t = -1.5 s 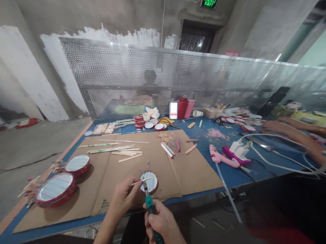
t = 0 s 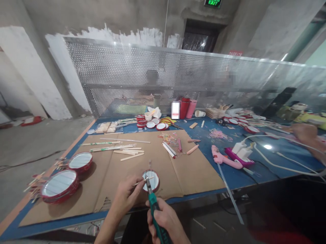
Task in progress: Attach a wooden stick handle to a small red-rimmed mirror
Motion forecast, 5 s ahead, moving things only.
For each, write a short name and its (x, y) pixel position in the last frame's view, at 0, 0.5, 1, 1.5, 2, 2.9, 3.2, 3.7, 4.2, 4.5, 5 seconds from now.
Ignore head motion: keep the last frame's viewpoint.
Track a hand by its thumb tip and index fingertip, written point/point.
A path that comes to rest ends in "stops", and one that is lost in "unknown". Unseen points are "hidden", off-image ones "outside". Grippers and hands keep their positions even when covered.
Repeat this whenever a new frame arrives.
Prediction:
right hand: (151, 210)/(145, 204) (149, 215)/(146, 206) (150, 209)/(147, 202) (150, 206)/(148, 201) (155, 205)/(149, 200) (153, 210)/(150, 201) (155, 210)/(150, 203) (155, 208)/(151, 202) stops

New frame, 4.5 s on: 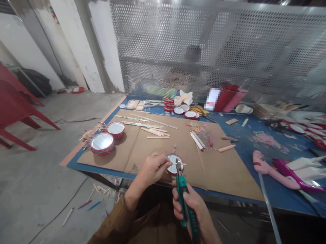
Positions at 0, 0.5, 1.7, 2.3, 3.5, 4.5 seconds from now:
green-handled cutting pliers: (184, 195) (185, 195) (229, 155) (230, 160) stops
thin wooden stick: (176, 164) (176, 164) (167, 145) (168, 151) (155, 147) hidden
left hand: (170, 162)/(169, 166) (171, 162)/(170, 167) (161, 148)/(163, 153) (164, 152)/(165, 157) (154, 147)/(151, 153) (153, 152)/(154, 156)
right hand: (181, 190)/(173, 184) (182, 190)/(174, 184) (220, 156)/(229, 155) (175, 152)/(173, 153) (170, 124)/(170, 124) (161, 130)/(160, 133)

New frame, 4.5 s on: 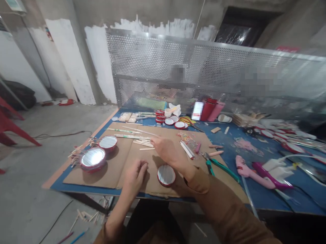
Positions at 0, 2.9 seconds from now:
left hand: (146, 164)/(147, 168) (158, 193)/(151, 189)
right hand: (153, 142)/(152, 144) (219, 125)/(220, 125)

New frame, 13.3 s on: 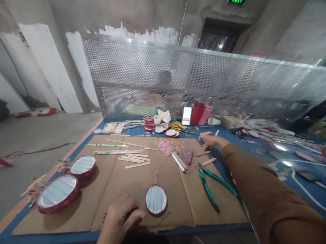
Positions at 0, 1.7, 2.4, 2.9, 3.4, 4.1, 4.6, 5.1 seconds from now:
left hand: (145, 210)/(136, 214) (143, 208)/(136, 214) (143, 209)/(136, 215) (142, 209)/(136, 215) (143, 210)/(136, 216) (145, 207)/(137, 212) (144, 202)/(138, 211) (141, 198)/(135, 215)

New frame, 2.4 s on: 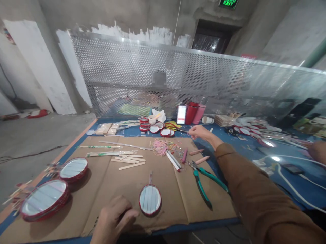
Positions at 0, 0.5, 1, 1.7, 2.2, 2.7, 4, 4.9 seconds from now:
small red-rimmed mirror: (150, 200) (150, 200) (150, 200) (150, 200) (150, 200) (150, 200) (149, 197) (141, 196)
left hand: (137, 210)/(130, 217) (136, 210)/(130, 216) (136, 211)/(130, 217) (138, 208)/(131, 214) (138, 204)/(132, 213) (135, 199)/(128, 216) (133, 182)/(135, 191) (139, 181)/(141, 181)
right hand: (186, 133)/(187, 134) (192, 136)/(194, 136) (197, 138)/(199, 137) (191, 137)/(193, 136) unknown

